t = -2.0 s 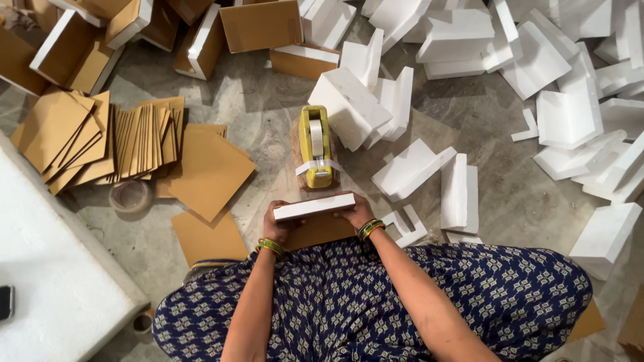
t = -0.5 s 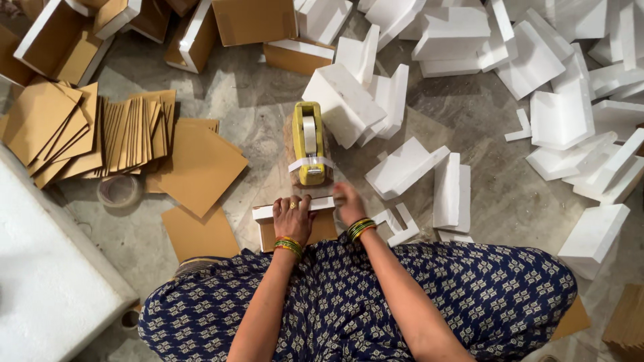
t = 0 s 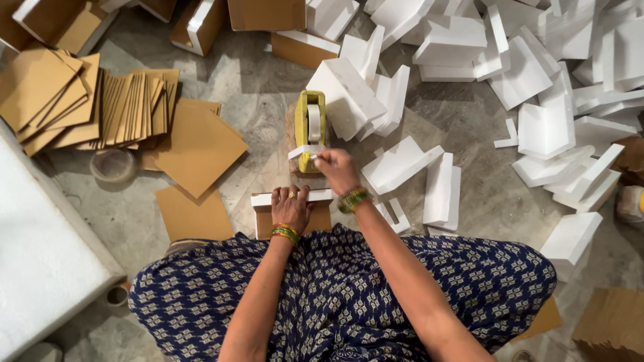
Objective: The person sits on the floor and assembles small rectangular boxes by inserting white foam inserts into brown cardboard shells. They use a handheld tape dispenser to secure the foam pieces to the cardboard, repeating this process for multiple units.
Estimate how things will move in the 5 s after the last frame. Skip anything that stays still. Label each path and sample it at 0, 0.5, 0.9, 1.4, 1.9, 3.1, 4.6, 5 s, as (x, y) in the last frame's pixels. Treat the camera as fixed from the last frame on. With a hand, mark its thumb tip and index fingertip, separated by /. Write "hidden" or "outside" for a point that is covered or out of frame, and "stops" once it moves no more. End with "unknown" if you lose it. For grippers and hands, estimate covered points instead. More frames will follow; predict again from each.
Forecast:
white foam corner piece clad in cardboard: (292, 209) (292, 208) (293, 211) (294, 211) (292, 204) (327, 209) (332, 207) (333, 214)
left hand: (312, 205)/(305, 188) (314, 210)/(305, 189) (319, 208)/(304, 190) (319, 207)/(305, 191) (314, 207)/(304, 189) (299, 205)/(298, 188) (300, 206)/(300, 192) (303, 211)/(301, 194)
right hand: (318, 164)/(321, 162) (321, 217)/(328, 210) (331, 197)/(335, 192) (321, 191)/(325, 193) (324, 211)/(322, 188) (315, 148)/(318, 151) (309, 182)/(314, 183) (312, 193)/(319, 191)

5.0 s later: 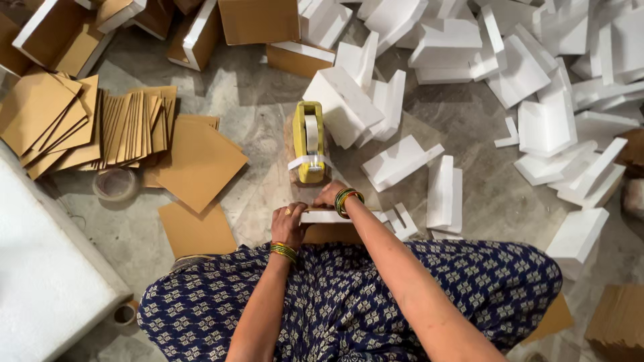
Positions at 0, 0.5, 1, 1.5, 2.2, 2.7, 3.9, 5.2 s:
white foam corner piece clad in cardboard: (337, 222) (337, 235) (335, 197) (286, 213) (291, 213) (288, 215) (293, 210) (336, 217)
left hand: (308, 221)/(305, 203) (311, 227)/(320, 215) (312, 207)/(301, 180) (301, 212)/(303, 191) (306, 205)/(307, 192) (314, 216)/(304, 195) (317, 211)/(312, 195) (304, 215)/(306, 199)
right hand: (315, 202)/(322, 200) (324, 207)/(332, 209) (341, 196)/(350, 183) (335, 193)/(351, 183) (320, 226)/(320, 222) (321, 224)/(335, 215) (324, 211)/(324, 200) (313, 233)/(314, 226)

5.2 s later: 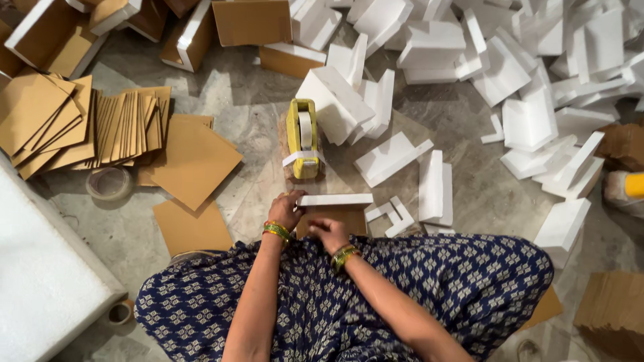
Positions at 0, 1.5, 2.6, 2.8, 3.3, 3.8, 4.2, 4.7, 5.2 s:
white foam corner piece clad in cardboard: (334, 211) (341, 221) (342, 220) (342, 220) (343, 219) (345, 223) (344, 218) (322, 234) hidden
left hand: (303, 210)/(305, 194) (304, 216)/(308, 204) (306, 226)/(313, 215) (310, 226)/(318, 220) (311, 229)/(321, 218) (316, 227)/(322, 216) (318, 224)/(321, 202) (274, 208)/(274, 187) (218, 212)/(198, 190)
right hand: (312, 227)/(313, 222) (311, 204)/(315, 199) (317, 195)/(317, 192) (330, 182)/(327, 188) (315, 197)/(319, 199) (312, 203)/(320, 192) (319, 185)/(321, 189) (343, 220)/(342, 202) (348, 11)/(337, 16)

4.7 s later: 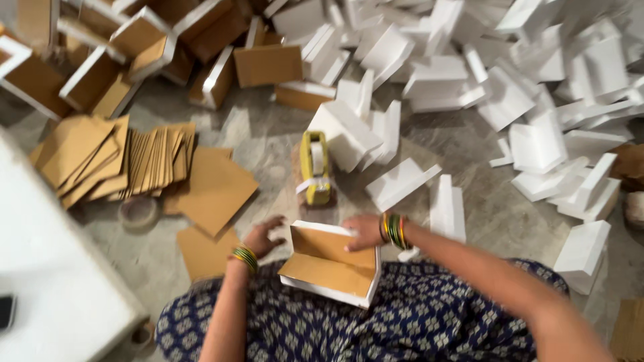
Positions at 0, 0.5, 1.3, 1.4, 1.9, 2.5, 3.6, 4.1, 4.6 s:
white L-shaped foam insert: (401, 185) (401, 185) (347, 237) (333, 243) (303, 234) (310, 227) (308, 230) (313, 247) (319, 243)
creased brown cardboard sheet: (215, 193) (208, 215) (224, 199) (228, 201) (315, 250) (312, 243) (308, 246) (307, 265) (312, 262)
creased brown cardboard sheet: (209, 252) (209, 252) (209, 252) (209, 252) (209, 252) (209, 252) (209, 252) (191, 265) (165, 270)
creased brown cardboard sheet: hidden hidden hidden hidden (208, 197) (208, 197) (208, 197) (208, 197) (155, 256)
left hand: (283, 241)/(283, 220) (231, 248)/(212, 228) (209, 228)/(213, 234) (216, 228)/(217, 233) (292, 257)/(288, 248) (284, 247)/(279, 234) (286, 249)/(281, 236) (251, 263)/(197, 259) (159, 278)/(149, 288)
right hand: (349, 249)/(347, 231) (333, 66)/(326, 70) (362, 206)/(369, 208) (352, 209)/(358, 213) (337, 251)/(341, 232) (329, 237)/(337, 211) (326, 230)/(334, 214) (325, 241)/(317, 234) (329, 240)/(321, 234)

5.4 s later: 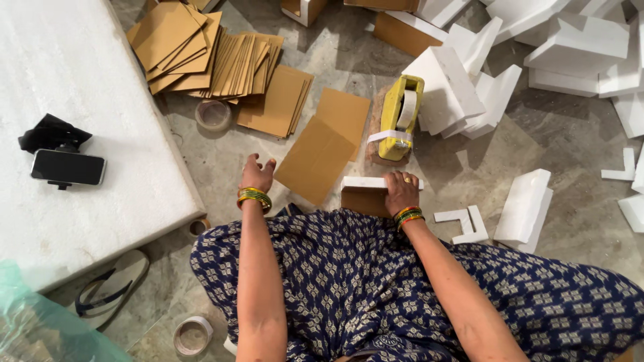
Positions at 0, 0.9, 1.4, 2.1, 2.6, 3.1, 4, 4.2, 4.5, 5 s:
white L-shaped foam insert: (379, 187) (381, 195) (382, 192) (405, 204) (408, 211) (407, 190) (435, 170) (439, 170) (391, 183) (365, 196)
creased brown cardboard sheet: (366, 201) (367, 207) (369, 205) (391, 216) (396, 227) (400, 206) (433, 186) (443, 187) (401, 197) (366, 216)
fanned stack of cardboard sheets: (209, 58) (205, 20) (213, 46) (289, 161) (272, 165) (264, 166) stops
creased brown cardboard sheet: hidden hidden hidden (266, 106) (239, 125) (183, 100) (139, 114) (269, 125) (356, 181) (361, 168)
creased brown cardboard sheet: hidden hidden hidden hidden hidden (181, 114) (285, 144) stops
left hand: (275, 162)/(257, 156) (228, 41)/(183, 13) (226, 48)/(222, 29) (278, 147)/(263, 137) (263, 150)/(253, 137) (137, 109)/(138, 113) (127, 165)/(130, 159) (228, 154)/(225, 150) (334, 199)/(336, 193) (331, 199)/(341, 177)
right hand: (392, 192)/(386, 179) (392, 198)/(388, 187) (392, 195)/(387, 184) (417, 209)/(415, 197) (421, 220)/(428, 206) (424, 203)/(439, 192) (442, 191)/(463, 189) (440, 192)/(458, 181) (408, 202)/(421, 188) (388, 208)/(401, 188)

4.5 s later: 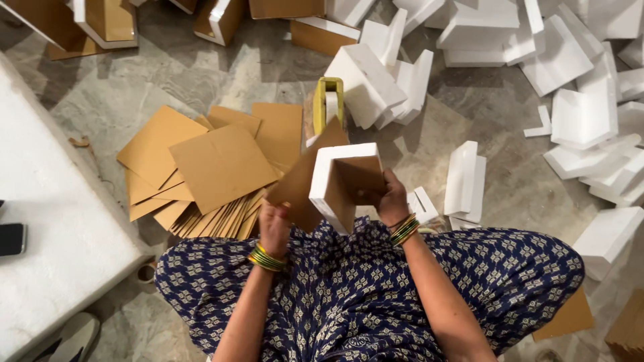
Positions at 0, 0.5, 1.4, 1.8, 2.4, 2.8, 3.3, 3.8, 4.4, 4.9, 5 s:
white L-shaped foam insert: (340, 176) (317, 194) (320, 214) (323, 201) (313, 187) (323, 179) (316, 187) (314, 188) stops
creased brown cardboard sheet: (352, 187) (322, 213) (313, 236) (320, 225) (319, 205) (336, 197) (332, 205) (330, 208) (328, 208) stops
creased brown cardboard sheet: (305, 181) (307, 168) (317, 193) (319, 190) (312, 177) (326, 169) (320, 177) hidden hidden hidden hidden
left hand: (288, 203)/(289, 197) (283, 203)/(291, 181) (285, 227)/(286, 191) (289, 219)/(289, 195) (297, 201)/(282, 178) (328, 186)/(323, 169) (330, 191)/(322, 174) (327, 194)/(321, 177) (328, 195)/(320, 178) (336, 204)/(317, 180) (336, 203)/(314, 181)
right hand: (359, 190)/(368, 175) (342, 200)/(349, 179) (336, 223)/(330, 201) (336, 208)/(338, 179) (338, 186)/(333, 174) (355, 190)/(371, 163) (347, 145)/(345, 146) (347, 203)/(347, 197) (343, 210)/(344, 204) (336, 209)/(342, 205) (334, 211)/(341, 207)

